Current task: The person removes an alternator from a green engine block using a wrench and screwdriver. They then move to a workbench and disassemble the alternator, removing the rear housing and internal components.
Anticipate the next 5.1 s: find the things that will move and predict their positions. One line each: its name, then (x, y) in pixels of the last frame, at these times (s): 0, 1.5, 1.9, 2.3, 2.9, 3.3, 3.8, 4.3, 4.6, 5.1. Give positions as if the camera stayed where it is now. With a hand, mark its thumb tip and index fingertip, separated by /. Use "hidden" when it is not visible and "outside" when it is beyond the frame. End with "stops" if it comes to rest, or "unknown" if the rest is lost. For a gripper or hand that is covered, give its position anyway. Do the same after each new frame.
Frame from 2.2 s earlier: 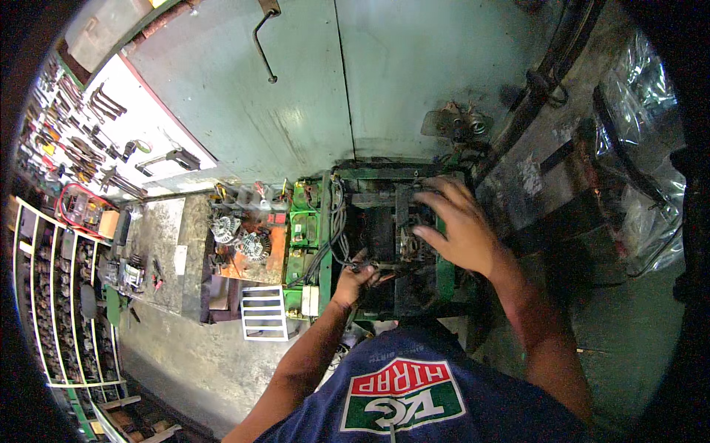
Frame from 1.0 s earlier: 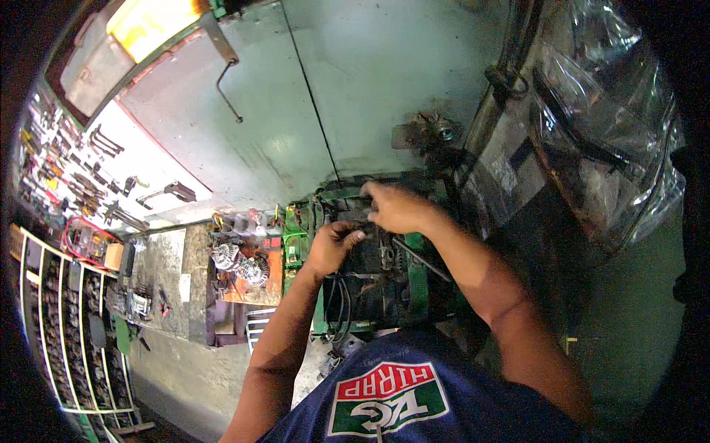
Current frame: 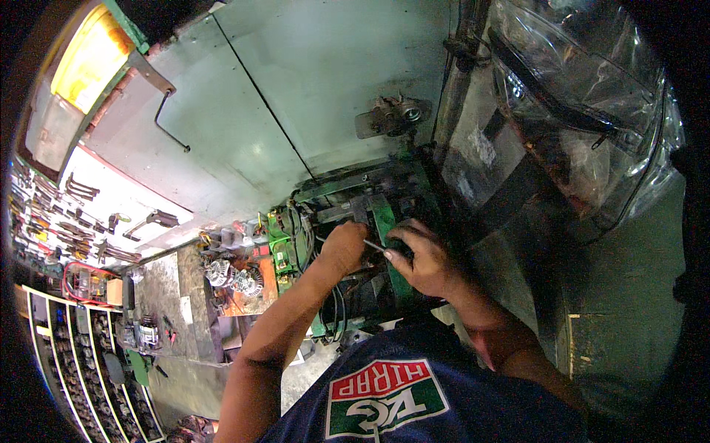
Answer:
metal handle bar: (379, 248) (397, 241) hidden hidden hidden hidden hidden (457, 189) (461, 189) (498, 195)
black battery cable with terminal clamp: hidden hidden hidden hidden hidden (304, 308) (301, 323) (308, 338) (316, 347) (288, 304)
left hand: (358, 253)/(355, 242) (367, 261)/(362, 245) (274, 336)/(277, 337) (313, 335)/(320, 338) (297, 375)/(295, 370) (310, 315)/(303, 302) (306, 335)/(304, 332) (305, 342)/(300, 340) (339, 340)/(338, 340) (281, 308)/(280, 304)
right hand: (389, 253)/(393, 235) (399, 252)/(404, 244) (430, 238)/(433, 218) (451, 230)/(452, 218) (439, 227)/(449, 204) (444, 223)/(454, 197) (459, 218)/(468, 192) (448, 204)/(457, 179) (453, 202)/(457, 185) (487, 205)/(497, 181)

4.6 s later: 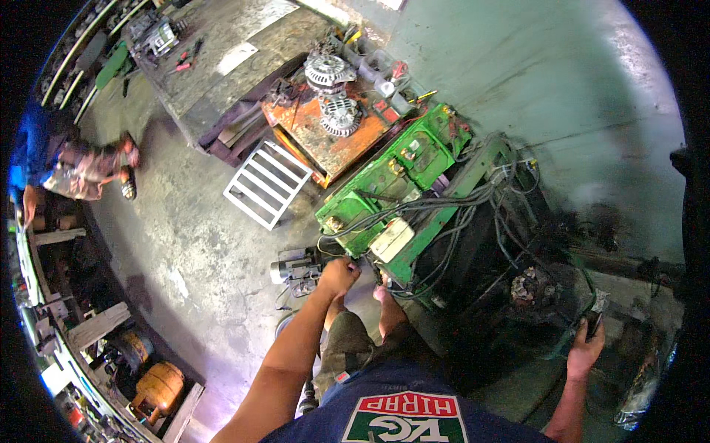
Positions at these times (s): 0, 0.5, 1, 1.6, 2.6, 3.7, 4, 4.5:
metal handle bar: (592, 322) (591, 346) (585, 359) (574, 363) (586, 339) (569, 321) (563, 325) (561, 332)
black battery cable with terminal clamp: (324, 248) (372, 191) (370, 205) (369, 203) (337, 279) (281, 136) (365, 140) (312, 172)
left hand: (357, 271)/(352, 267) (362, 187)/(361, 180) (406, 244)/(401, 250) (376, 240)/(373, 247) (318, 292)/(313, 290) (287, 67)/(266, 49) (405, 77)/(406, 81) (359, 150)/(359, 137)
right hand: (584, 322)/(590, 315) (584, 344)/(595, 339) (579, 358)/(588, 351) (570, 364)/(585, 352) (579, 338)/(593, 334) (563, 320)/(571, 314) (556, 323)/(569, 313) (553, 333)/(566, 319)

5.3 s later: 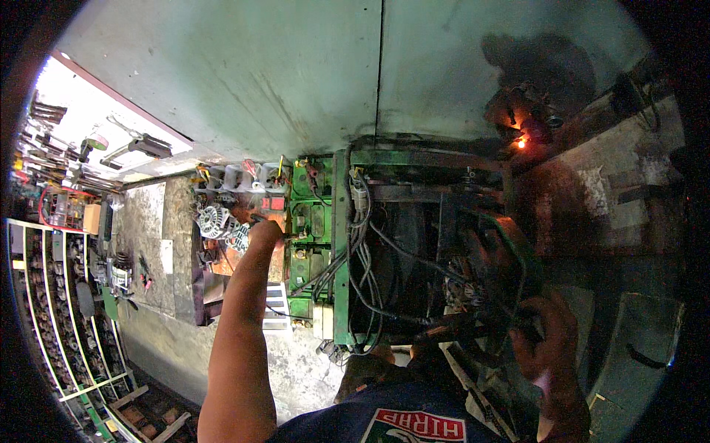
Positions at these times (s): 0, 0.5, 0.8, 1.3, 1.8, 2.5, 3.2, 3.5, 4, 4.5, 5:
looped black cord: hidden hidden hidden hidden hidden hidden (534, 211) (543, 246) (588, 241) (563, 114) (559, 115)
left hand: (275, 246)/(271, 238) (316, 299)/(307, 279) (321, 312)/(309, 304) (314, 302)/(306, 295) (315, 301)/(301, 285) (311, 326)/(295, 313) (317, 319)/(305, 306) (318, 309)/(307, 298) (319, 306)/(311, 294) (318, 310)/(305, 294) (318, 312)/(305, 302)
right hand: (513, 333)/(527, 307) (504, 319)/(520, 295) (500, 308)/(516, 285) (494, 297)/(511, 282) (504, 290)/(505, 269) (494, 179)/(499, 172) (518, 218)/(532, 205) (525, 271)/(536, 243) (599, 242)/(592, 220) (590, 85)/(579, 87) (594, 85)/(580, 86)

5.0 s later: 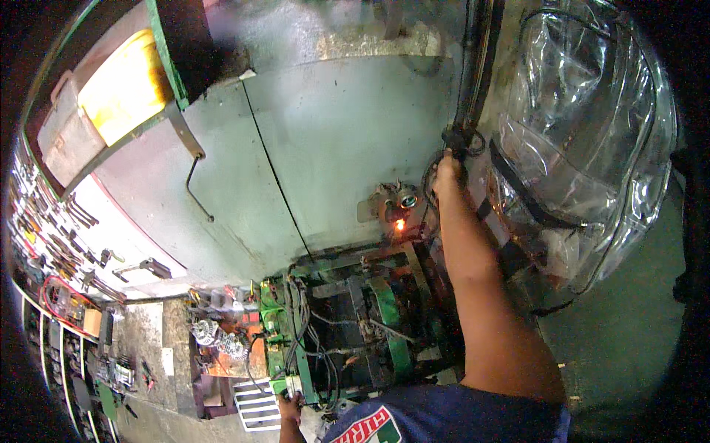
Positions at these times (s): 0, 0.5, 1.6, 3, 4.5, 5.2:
metal handle bar: (390, 330) hidden hidden hidden hidden (381, 319)
right hand: (447, 148)/(439, 156) (379, 339)/(368, 314) (383, 324)/(371, 316) (385, 325)/(372, 318) (383, 323)/(371, 318) (390, 312)/(382, 297)

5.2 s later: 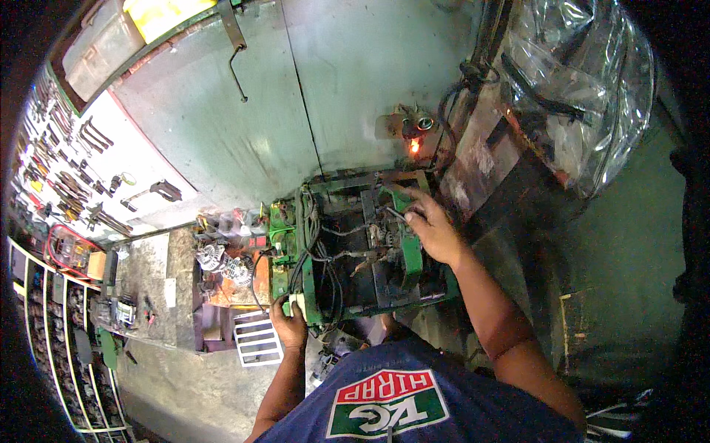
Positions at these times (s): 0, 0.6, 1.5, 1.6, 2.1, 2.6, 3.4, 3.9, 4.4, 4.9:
metal handle bar: (397, 215) (397, 224) (400, 221) (402, 222) (415, 216) (417, 212) (405, 214) stops
left hand: (297, 302)/(287, 295) (359, 239)/(359, 233) (375, 232)/(373, 228) (375, 233)/(374, 228) (309, 311)/(300, 302) (311, 319)/(296, 313) (297, 309)/(297, 307) stops
right hand: (405, 212)/(398, 198) (394, 230)/(391, 213) (397, 227)/(395, 212) (399, 227)/(397, 212) (410, 224)/(411, 210) (413, 219)/(410, 203) (401, 221)/(399, 210) stops

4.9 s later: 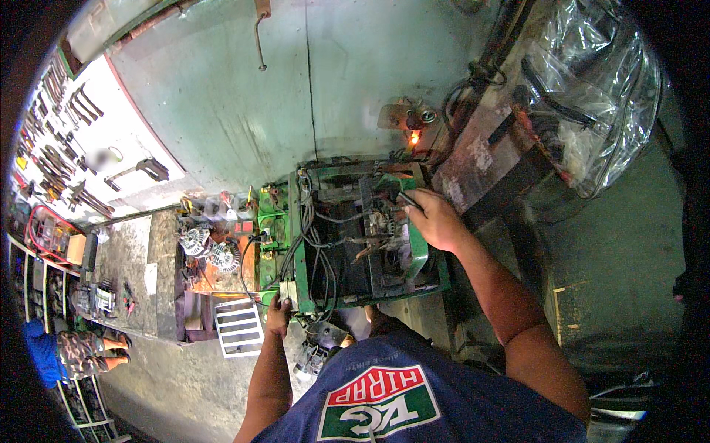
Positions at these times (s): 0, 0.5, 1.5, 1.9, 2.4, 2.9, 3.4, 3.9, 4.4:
metal handle bar: (410, 202) (423, 205) (445, 212) (448, 210) (437, 213) (428, 215) (428, 217) (433, 235) hidden
left hand: (288, 299)/(279, 293) (291, 303)/(281, 295) (294, 311)/(288, 307) (293, 308)/(291, 304) (293, 305)/(286, 299) (291, 306)/(286, 299) (286, 302)/(281, 293) (283, 298)/(280, 297) (281, 296)/(277, 289)
right hand: (407, 207)/(404, 197) (417, 212)/(414, 198) (447, 212)/(441, 205) (449, 208)/(445, 204) (438, 198)/(436, 204) (426, 204)/(426, 207) (423, 196)/(416, 190) (409, 231)/(411, 216) (398, 220)/(407, 212)

